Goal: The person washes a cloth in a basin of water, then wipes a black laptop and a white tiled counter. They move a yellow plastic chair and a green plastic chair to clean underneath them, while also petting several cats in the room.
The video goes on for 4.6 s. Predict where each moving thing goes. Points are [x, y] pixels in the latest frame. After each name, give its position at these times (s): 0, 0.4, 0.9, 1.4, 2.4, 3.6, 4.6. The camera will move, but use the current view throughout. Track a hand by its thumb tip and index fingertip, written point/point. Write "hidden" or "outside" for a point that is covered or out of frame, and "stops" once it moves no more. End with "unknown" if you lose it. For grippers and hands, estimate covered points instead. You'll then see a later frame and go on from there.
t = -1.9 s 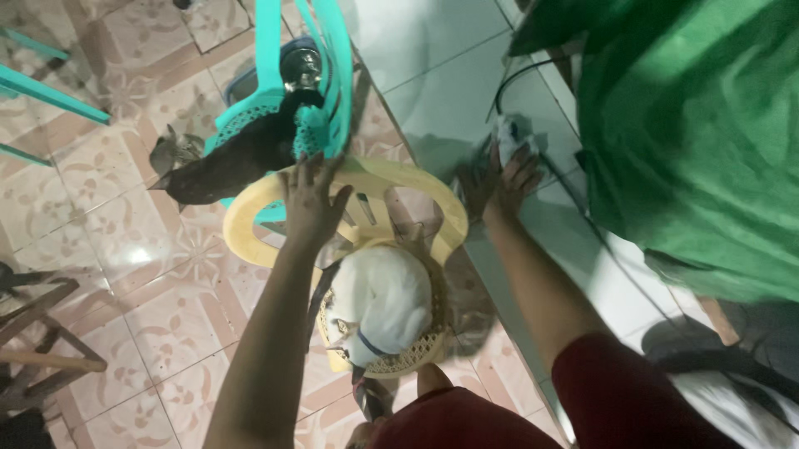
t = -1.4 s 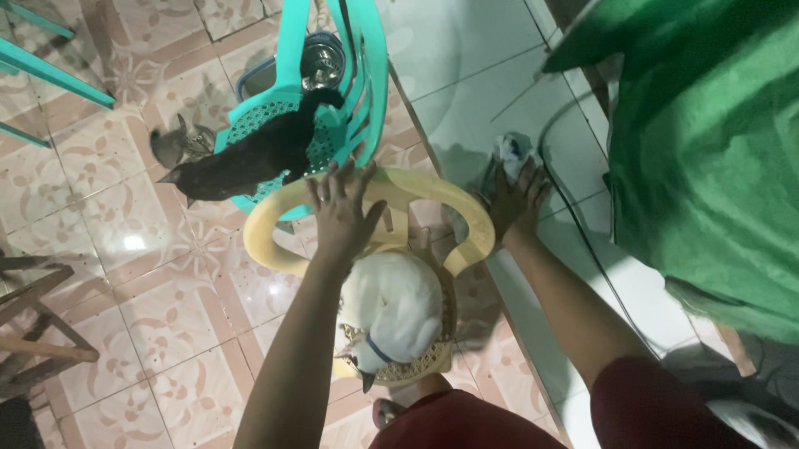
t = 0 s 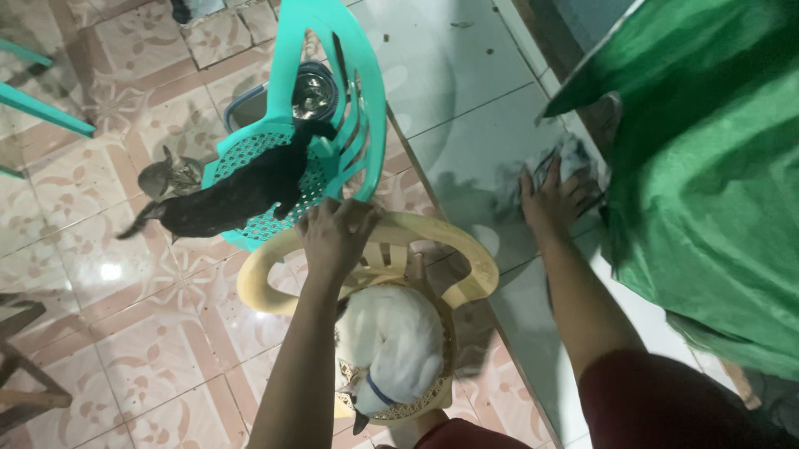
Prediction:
grey-white cleaning cloth: [553, 175] [530, 138] [573, 174] [425, 148] [524, 211] [505, 213] [505, 213]
yellow plastic chair: [385, 271] [385, 271] [385, 271] [385, 271] [385, 271] [372, 286] [393, 321]
left hand: [383, 221]/[364, 209] [391, 213]/[375, 205] [388, 209]/[372, 204] [392, 210]/[375, 203] [312, 345]/[283, 317] [223, 352]/[218, 351] outside
right hand: [523, 175]/[559, 156] [515, 134]/[544, 112] [528, 180]/[563, 163] [437, 180]/[434, 164] [513, 231]/[533, 209] [450, 263]/[457, 258] [336, 252]/[415, 240]

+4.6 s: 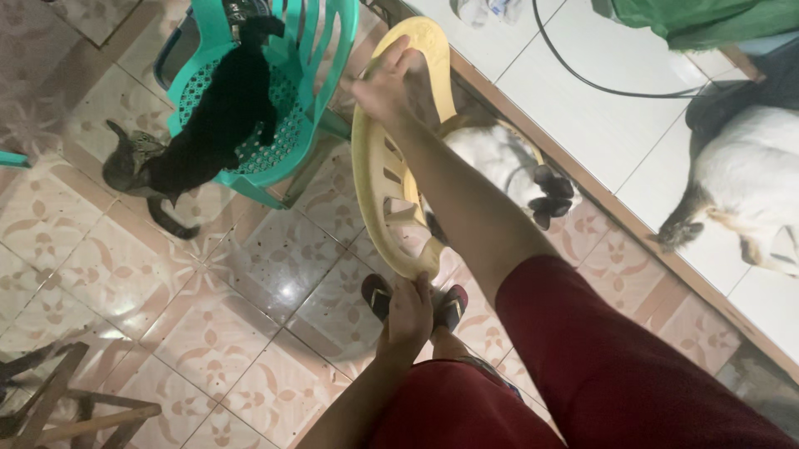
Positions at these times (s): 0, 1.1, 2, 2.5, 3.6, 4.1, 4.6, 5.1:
yellow plastic chair: [418, 168] [422, 181] [443, 181] [499, 184] [533, 163] stops
green plastic chair: [262, 87] [262, 87] [262, 87] [262, 87] [262, 87] [262, 87] [318, 77] [322, 80]
left hand: [429, 282]/[413, 278] [354, 169]/[351, 161] [425, 226]/[409, 220] [560, 231]/[530, 213] [335, 253]/[335, 253] [253, 182]/[254, 183] [191, 42]/[186, 42] outside
right hand: [346, 72]/[413, 36] [411, 271]/[413, 263] [502, 267]/[490, 267] [632, 239]/[612, 242] [406, 146]/[410, 132] outside [324, 6]/outside [338, 52]/[377, 46]

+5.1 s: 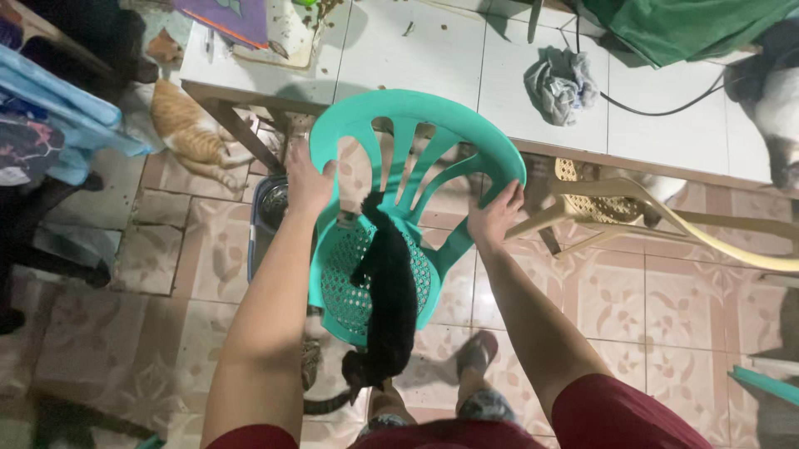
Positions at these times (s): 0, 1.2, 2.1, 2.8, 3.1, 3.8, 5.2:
green plastic chair: [397, 212] [403, 194] [389, 212] [414, 216] [409, 219] [469, 223] [538, 175]
left hand: [335, 163]/[304, 138] [311, 168]/[299, 171] [362, 285]/[342, 283] [339, 209]/[339, 206] [343, 227]/[340, 224] [491, 302]/[478, 292] [540, 193]/[515, 188]
right hand: [477, 201]/[520, 183] [470, 125]/[496, 93] [364, 133]/[381, 99] [403, 281]/[386, 289] [408, 287]/[403, 280] [550, 273]/[537, 272] [663, 192]/[647, 191]

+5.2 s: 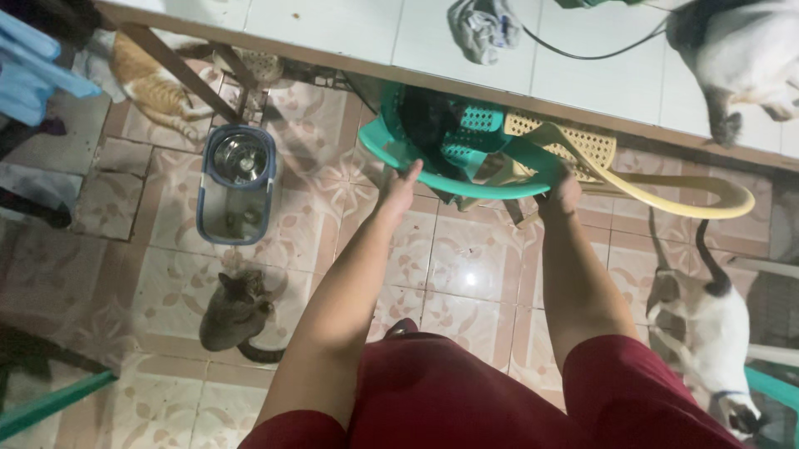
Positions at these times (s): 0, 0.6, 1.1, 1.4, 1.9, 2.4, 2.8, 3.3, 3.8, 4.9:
green plastic chair: [449, 143] [479, 165] [479, 165] [479, 165] [479, 165] [479, 165] [479, 165] [479, 165] [479, 165] hidden
clear plastic zip bag: hidden hidden [430, 93] [443, 92] [446, 96] [399, 120] [390, 125] [364, 115] [329, 182] outside
left hand: [419, 163]/[405, 157] [303, 195]/[303, 197] [338, 168]/[337, 167] [359, 175]/[359, 171] [362, 176]/[363, 174] [372, 167]/[371, 169] [365, 149]/[365, 154] [362, 137]/[362, 127] [311, 239]/[310, 226] outside
right hand: [560, 164]/[549, 162] [379, 207]/[377, 209] [420, 133]/[426, 131] [442, 124]/[447, 122] [441, 132]/[441, 129] [387, 159]/[385, 161] [411, 144]/[415, 143] [383, 126]/[381, 126] [348, 196]/[349, 194] outside

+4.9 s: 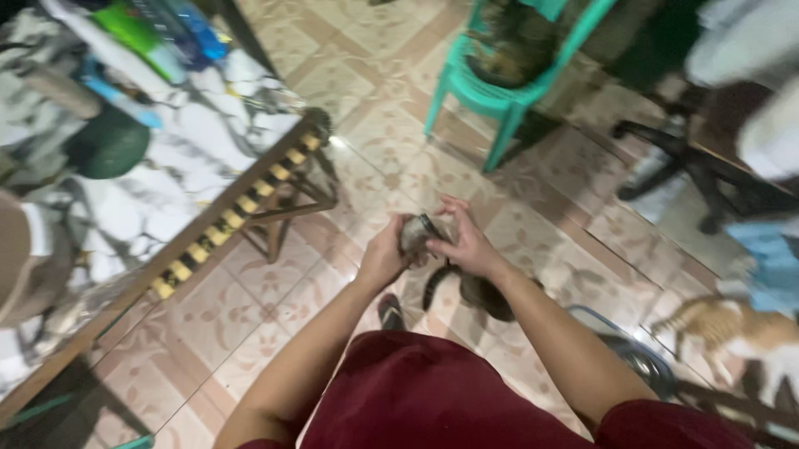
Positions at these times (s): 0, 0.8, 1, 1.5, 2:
clear plastic zip bag: [422, 234] [352, 100] [339, 87] [172, 177] outside
left hand: [421, 253]/[411, 216] [346, 115]/[327, 97] [332, 105]/[315, 96] [201, 206]/[153, 223] outside
right hand: [431, 242]/[435, 216] [364, 103]/[376, 87] [356, 101]/[361, 82] [214, 178]/[217, 152] [68, 442]/[59, 418]

